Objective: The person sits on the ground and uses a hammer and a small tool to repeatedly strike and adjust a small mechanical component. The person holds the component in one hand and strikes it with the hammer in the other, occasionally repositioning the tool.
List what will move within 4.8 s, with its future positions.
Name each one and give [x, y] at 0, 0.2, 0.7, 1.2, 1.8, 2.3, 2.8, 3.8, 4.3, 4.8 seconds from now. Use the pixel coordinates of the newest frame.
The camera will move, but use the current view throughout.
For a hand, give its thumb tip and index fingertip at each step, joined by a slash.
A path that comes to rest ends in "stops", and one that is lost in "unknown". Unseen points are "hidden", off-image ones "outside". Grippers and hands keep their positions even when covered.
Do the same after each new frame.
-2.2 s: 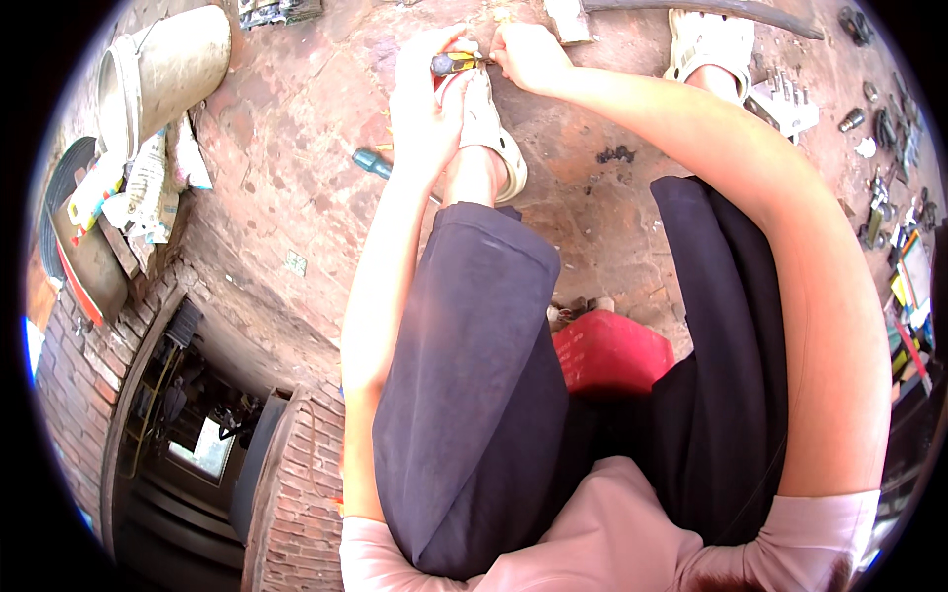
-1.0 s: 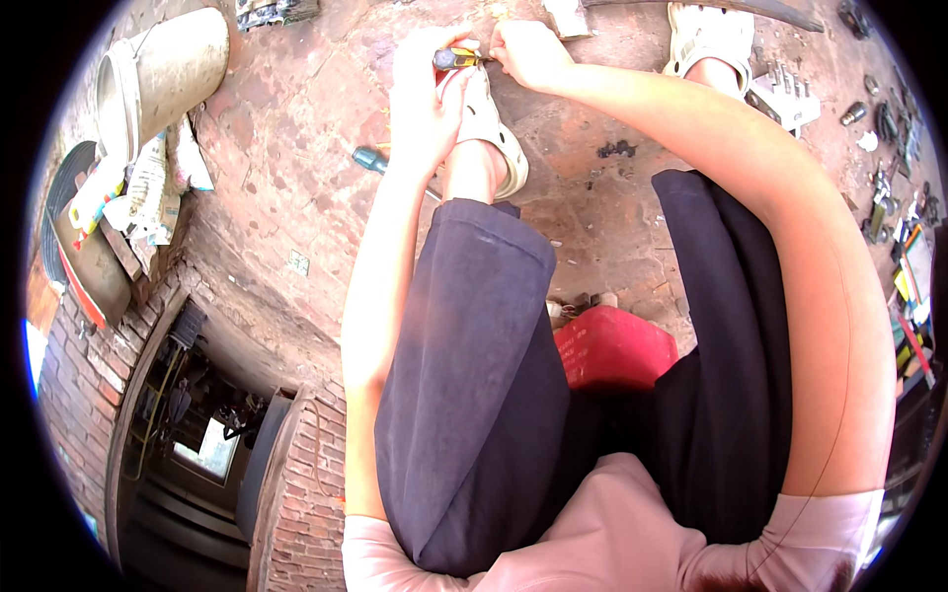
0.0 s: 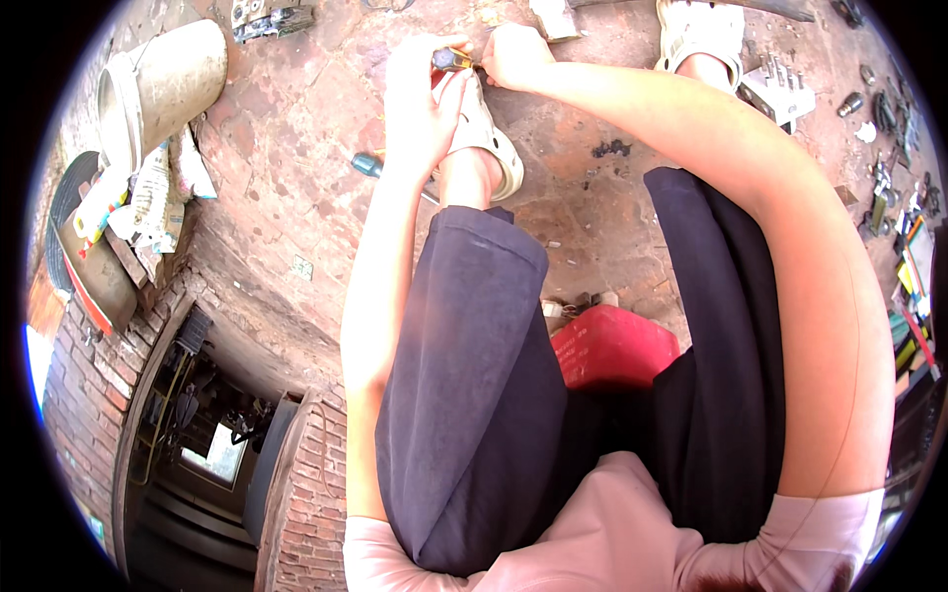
yellow and black screwdriver: [458, 61] [458, 59] [464, 71] [457, 107] [483, 122] [457, 83] [471, 78] [450, 71] [465, 71] [459, 83]
wooden-handled hammer: [733, 1] [733, 1] [733, 1] [733, 1] outside outside [597, 19] [638, 33] [636, 22] outside
left hand: [459, 69]/[457, 39] [461, 70]/[458, 41] [468, 81]/[467, 49] [455, 113]/[467, 82] [489, 123]/[499, 94] [475, 91]/[474, 70] [483, 80]/[484, 67] [472, 76]/[471, 65] [479, 76]/[479, 64] [476, 81]/[479, 71]
right hand: [489, 57]/[492, 67] [487, 61]/[493, 62] [492, 57]/[496, 63] [546, 13]/outside [614, 11]/outside [612, 25]/[640, 24] [607, 37]/[628, 18] [657, 72]/[661, 52] [618, 10]/[600, 44] outside

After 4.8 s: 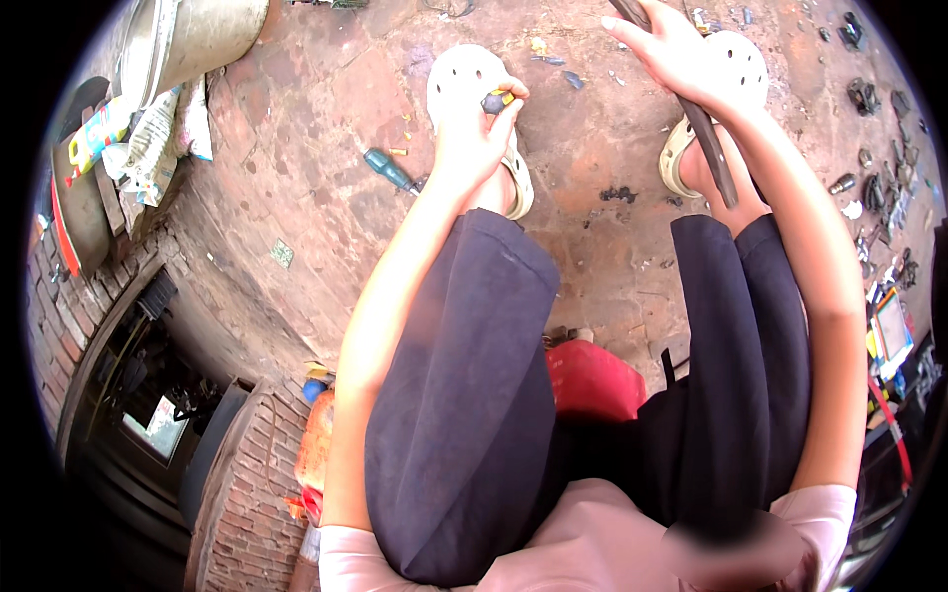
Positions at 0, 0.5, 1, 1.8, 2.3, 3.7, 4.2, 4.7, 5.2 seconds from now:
yellow and black screwdriver: [501, 101] [498, 98] [499, 96] [512, 99] hidden [484, 82] [486, 107] [490, 111] [449, 103]
wooden-handled hammer: [637, 15] [612, 21] [637, 13] [640, 66] [616, 146] [645, 52] [653, 53] [672, 38] [673, 73]
left hand: [517, 103]/[523, 94] [517, 102]/[521, 93] [517, 101]/[520, 91] [524, 103]/[525, 90] [523, 103]/[529, 82] [506, 80]/[502, 75] [508, 108]/[511, 99] [511, 112]/[514, 104] [470, 96]/[464, 85]
right hand: [611, 27]/[626, 30] [594, 35]/[619, 36] [616, 26]/[644, 42] [671, 114]/[690, 137] [654, 186]/[691, 187] [672, 105]/[695, 138] [669, 98]/[695, 131] [675, 66]/[697, 60] [558, 142]/[538, 130]

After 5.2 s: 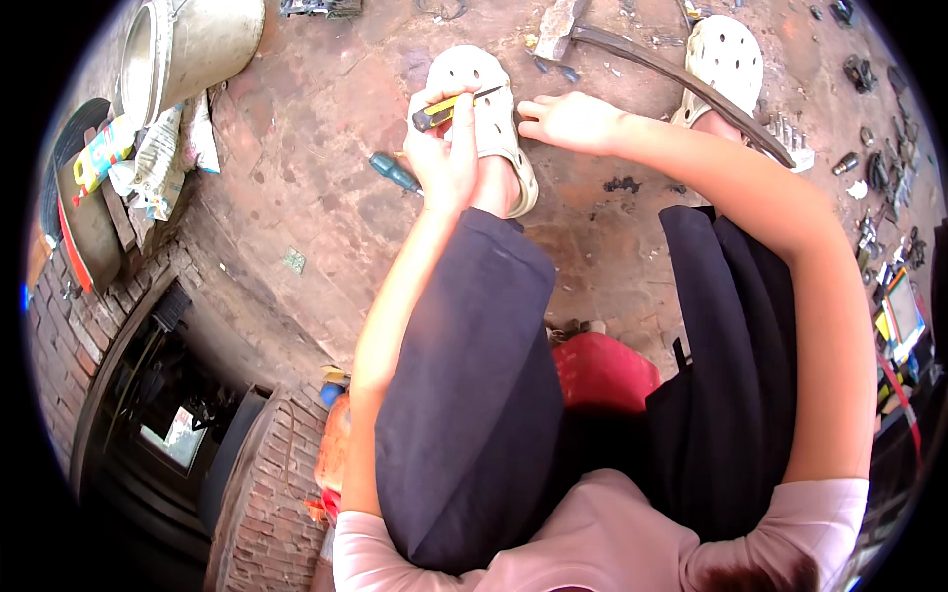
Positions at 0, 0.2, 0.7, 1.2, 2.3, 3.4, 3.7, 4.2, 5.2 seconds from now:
yellow and black screwdriver: [443, 110] [438, 114] [441, 115] [411, 118] [432, 131] [434, 134] [402, 132] [386, 154] [471, 127]
small metal component: hidden hidden hidden [509, 64] [488, 95] [486, 92] [509, 66] [517, 88] [513, 92]
left hand: [463, 100]/[456, 91] [461, 102]/[452, 93] [466, 106]/[447, 95] [448, 103]/[439, 87] [493, 116]/[472, 88] [480, 110]/[468, 87] [432, 97]/[428, 81] [394, 120]/[395, 115] [492, 130]/[476, 106]
right hand: [555, 139]/[533, 128] [555, 124]/[540, 111] [543, 92]/[537, 76] [516, 68]/[509, 75] [499, 112]/[502, 93] [505, 95]/[491, 71] [521, 68]/[516, 55] [524, 90]/[524, 83] [514, 92]/[518, 85]

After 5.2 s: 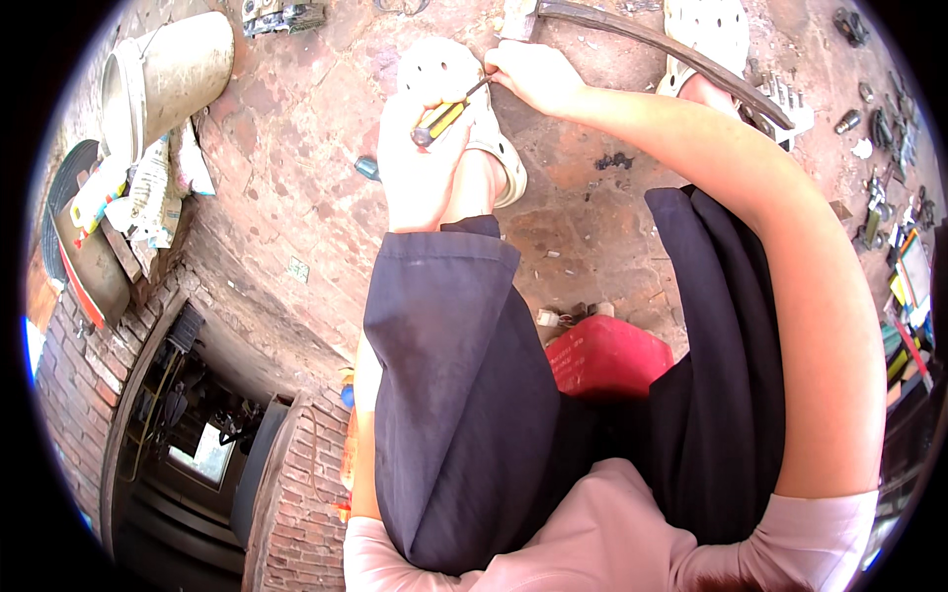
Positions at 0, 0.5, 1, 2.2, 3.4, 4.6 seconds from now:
yellow and black screwdriver: [443, 120] [452, 117] [454, 104] [455, 104] [464, 109] [482, 99]
wooden-handled hammer: [640, 33] [640, 33] [640, 33] [606, 22] [613, 3] outside
left hand: [466, 120]/[446, 97] [466, 124]/[456, 98] [475, 110]/[460, 86] [473, 99]/[457, 90] [481, 107]/[466, 95] [503, 98]/[482, 87]
right hand: [491, 77]/[494, 69] [491, 78]/[497, 70] [491, 77]/[498, 69] [606, 43]/[632, 26] [632, 40]/[645, 10] [620, 74]/[636, 22]

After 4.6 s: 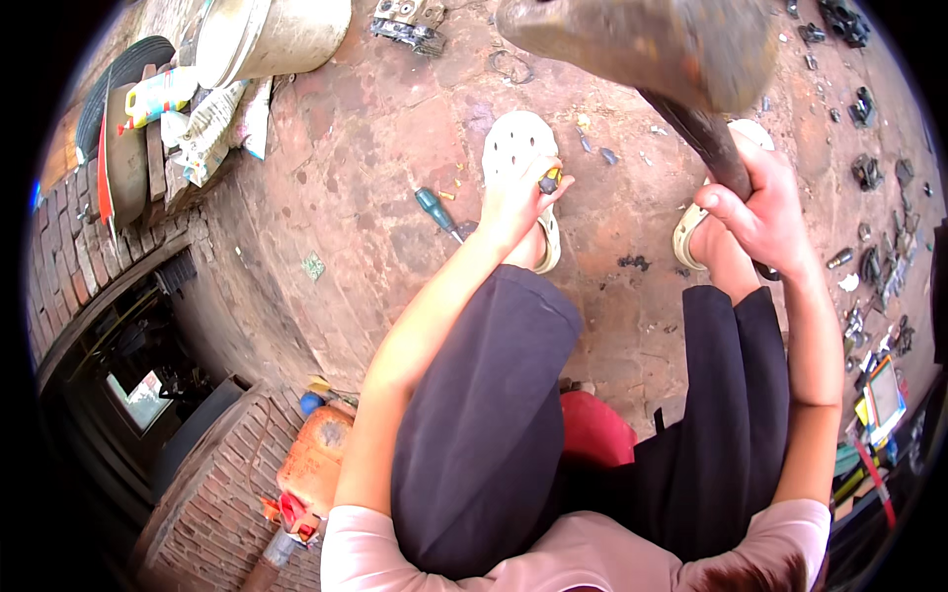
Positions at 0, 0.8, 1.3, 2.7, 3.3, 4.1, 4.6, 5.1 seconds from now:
yellow and black screwdriver: [551, 179] [536, 174] [540, 182] [543, 186] [529, 183] [515, 181] [520, 174] [523, 173]
wooden-handled hammer: [702, 130] [609, 267] [617, 268] [618, 251] [610, 264] [624, 267] [630, 242] [631, 245]
left hand: [567, 184]/[555, 170] [554, 176]/[542, 159] [551, 184]/[543, 166] [553, 201]/[552, 188] [550, 189]/[549, 171] [533, 183]/[526, 169] [539, 173]/[529, 161] [543, 171]/[531, 159]
right hand: [680, 204]/[700, 167] [646, 295]/[679, 268] [647, 297]/[678, 270] [644, 283]/[678, 264] [649, 296]/[680, 268] [658, 292]/[684, 267] [661, 276]/[694, 259] [662, 277]/[691, 261]

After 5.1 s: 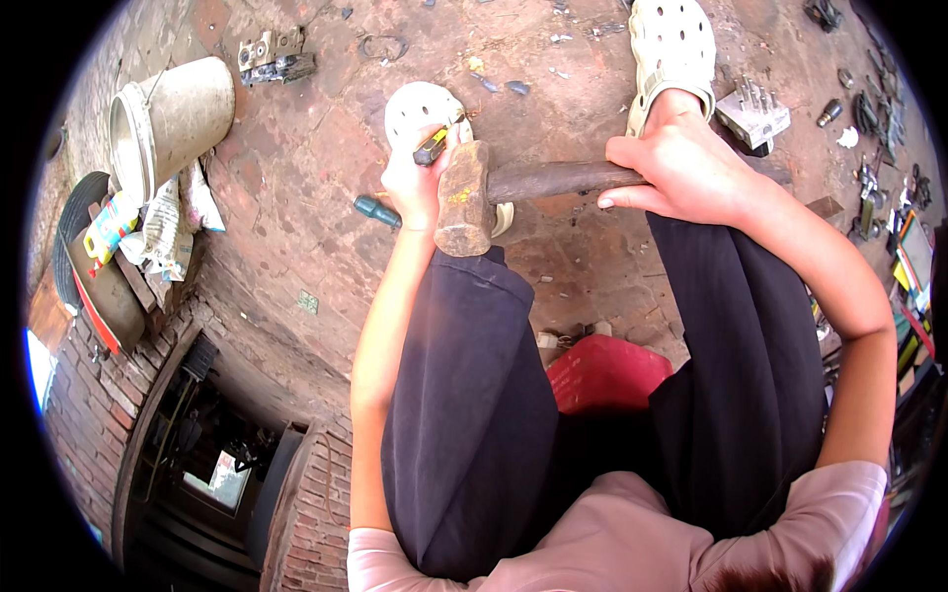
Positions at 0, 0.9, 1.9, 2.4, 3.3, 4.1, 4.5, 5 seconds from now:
yellow and black screwdriver: [436, 142] [433, 139] [447, 137] [452, 128] [413, 139] [389, 162] [393, 168] [407, 151]
wooden-handled hammer: [555, 178] [555, 175] [559, 193] [524, 164] [614, 89] [631, 38] stops
left hand: [456, 132]/[438, 126] [453, 130]/[435, 125] [468, 125]/[448, 123] [464, 125]/[458, 114] [432, 124]/[433, 132] [395, 145]/[398, 142] [400, 151]/[401, 147] [422, 137]/[416, 133]
right hand: [612, 199]/[643, 168] [613, 194]/[645, 166] [616, 213]/[648, 175] [587, 195]/[622, 167] [641, 119]/[668, 103] [490, 110]/[490, 99] [489, 113]/[490, 109] [495, 115]/[494, 104]

